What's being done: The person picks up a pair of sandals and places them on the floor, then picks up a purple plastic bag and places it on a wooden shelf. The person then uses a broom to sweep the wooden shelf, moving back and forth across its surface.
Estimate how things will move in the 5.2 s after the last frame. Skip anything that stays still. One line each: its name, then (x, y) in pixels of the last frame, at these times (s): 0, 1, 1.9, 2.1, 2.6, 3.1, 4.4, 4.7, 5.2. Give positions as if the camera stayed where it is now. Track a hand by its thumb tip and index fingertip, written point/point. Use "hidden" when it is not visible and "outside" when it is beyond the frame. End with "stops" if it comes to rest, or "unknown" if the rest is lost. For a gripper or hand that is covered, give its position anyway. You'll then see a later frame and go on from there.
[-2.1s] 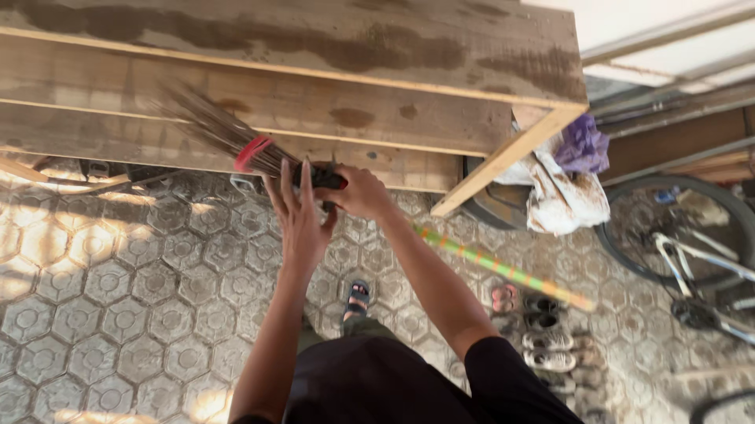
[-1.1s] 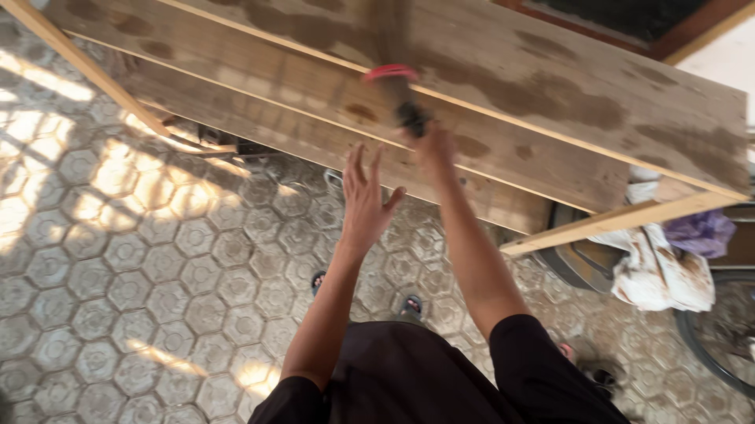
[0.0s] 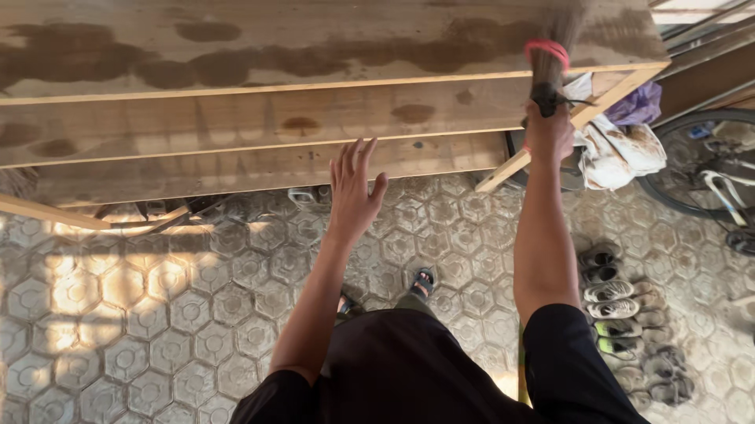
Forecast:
stick broom with red band and green-orange handle: (545, 99) (286, 100) (88, 214) (36, 271) (150, 92) (69, 146) outside outside outside
left hand: (387, 173)/(375, 138) (273, 189)/(244, 165) (120, 254)/(59, 261) (57, 270)/outside (151, 160)/(102, 120) (96, 207)/(33, 182) outside outside outside
right hand: (525, 105)/(548, 105) (269, 105)/(274, 96) (91, 241)/(123, 216) (29, 290)/(42, 268) (136, 108)/(164, 78) (60, 166)/(89, 163) outside outside outside

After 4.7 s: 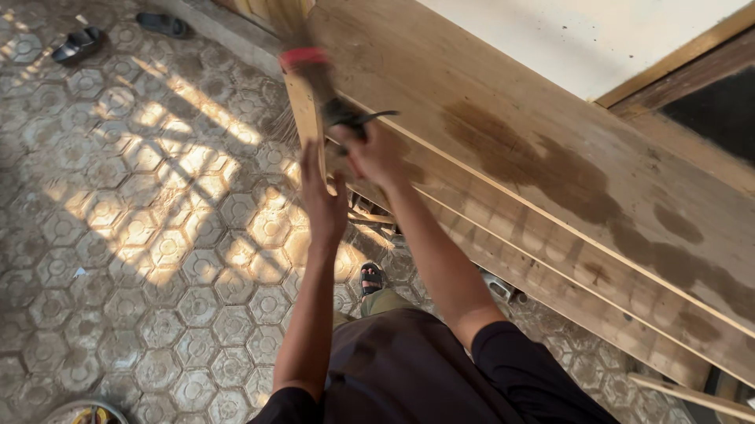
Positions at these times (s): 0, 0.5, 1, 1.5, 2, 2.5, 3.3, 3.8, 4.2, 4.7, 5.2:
stick broom with red band and green-orange handle: (342, 118) (366, 121) (374, 92) (321, 92) (435, 114) (357, 122) (611, 355) (442, 206) (517, 273) (423, 206) (415, 247)
left hand: (338, 172)/(317, 140) (358, 147)/(348, 116) (330, 128)/(327, 95) (320, 131)/(310, 81) (354, 140)/(356, 99) (345, 134)/(358, 110) (479, 258)/(502, 231) (465, 226)/(474, 196) (496, 290)/(516, 267) (407, 215)/(422, 183) (412, 243)/(431, 224)
right hand: (338, 132)/(347, 130) (361, 132)/(372, 131) (363, 98)/(382, 95) (319, 95)/(329, 102) (413, 112)/(445, 109) (343, 131)/(359, 124) (594, 341)/(611, 365) (434, 216)/(446, 208) (503, 280)/(523, 287) (410, 204)/(421, 213) (401, 249)/(426, 242)

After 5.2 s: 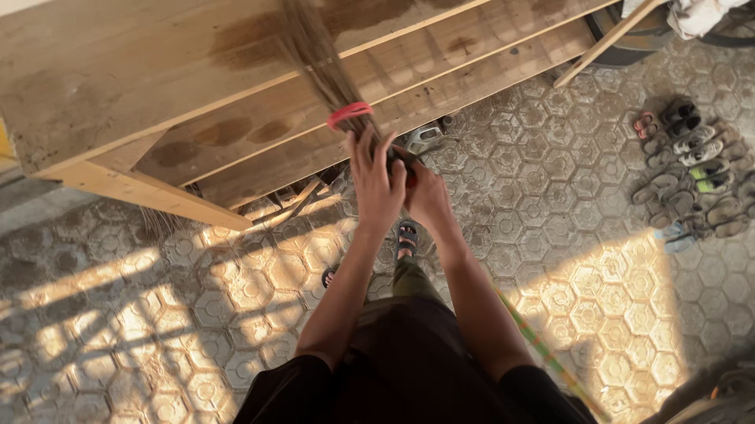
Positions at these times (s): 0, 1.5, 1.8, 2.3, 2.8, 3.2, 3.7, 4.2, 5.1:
stick broom with red band and green-orange handle: (399, 161) (399, 87) (543, 24) (452, 29) outside (472, 13) (512, 39) (685, 32) (640, 33)
left hand: (396, 161)/(391, 133) (423, 121)/(414, 83) (444, 86)/(435, 51) (494, 33)/outside (508, 15)/outside (457, 19)/outside (518, 30)/outside (580, 57)/(581, 25) (659, 44)/(669, 1)
right hand: (395, 175)/(399, 150) (406, 103)/(407, 81) (534, 29)/(546, 36) (455, 41)/(454, 38) (507, 1)/(505, 3) (472, 28)/(479, 23) (510, 46)/(518, 50) (671, 36)/(678, 35) (633, 47)/(636, 52)

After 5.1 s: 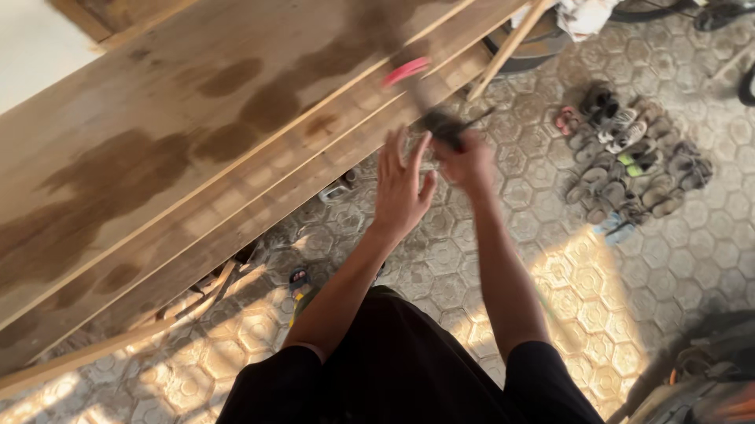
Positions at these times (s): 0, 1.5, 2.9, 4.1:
stick broom with red band and green-orange handle: (444, 127) outside outside (543, 3)
left hand: (433, 171)/(425, 133) (495, 34)/outside outside (583, 1)/outside
right hand: (436, 147)/(447, 144) outside/(532, 3) outside (549, 16)/outside

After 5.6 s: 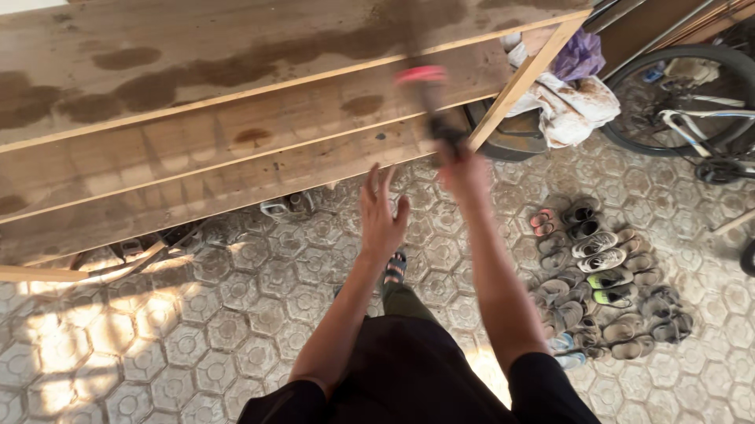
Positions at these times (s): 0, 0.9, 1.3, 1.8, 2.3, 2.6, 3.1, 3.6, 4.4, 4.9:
stick broom with red band and green-orange handle: (448, 134) (449, 92) (391, 111) (508, 76) (544, 103) (413, 158) (366, 226) (410, 186) (491, 139) (447, 172)
left hand: (405, 198)/(392, 167) (367, 161)/(356, 129) (390, 137)/(381, 93) (461, 125)/(453, 94) (503, 151)/(494, 115) (438, 176)/(398, 161) (368, 226)/(334, 223) (404, 230)/(387, 214) (433, 224)/(419, 208) (453, 216)/(435, 198)
right hand: (440, 145)/(443, 152) (441, 96)/(451, 94) (384, 127)/(397, 104) (502, 91)/(505, 96) (533, 115)/(549, 100) (415, 177)/(432, 164) (377, 248)/(372, 214) (406, 204)/(420, 181) (480, 153)/(496, 143) (445, 181)/(455, 180)

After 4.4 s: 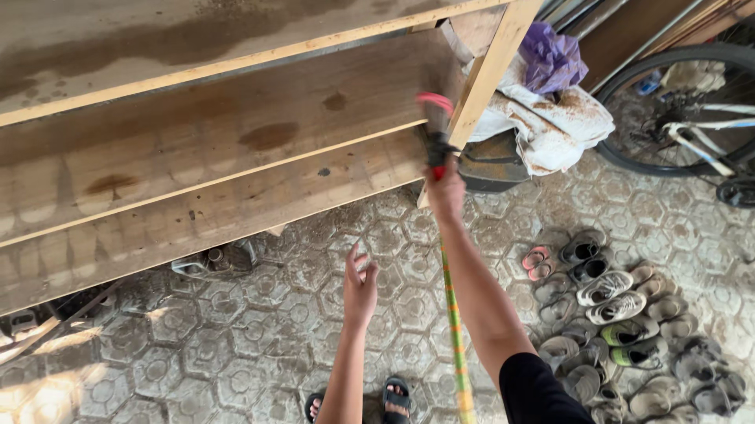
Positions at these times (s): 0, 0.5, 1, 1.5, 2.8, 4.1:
stick broom with red band and green-orange handle: (438, 151) (391, 195) (331, 205) (376, 169) (339, 215) (328, 227)
left hand: (373, 262)/(355, 243) (397, 250)/(372, 229) (372, 247)/(354, 236) (385, 243)/(365, 225) (346, 248)/(343, 202) (347, 269)/(317, 233)
right hand: (426, 169)/(445, 155) (389, 207)/(403, 204) (335, 223)/(333, 196) (380, 189)/(389, 174) (346, 233)/(351, 218) (334, 242)/(335, 213)

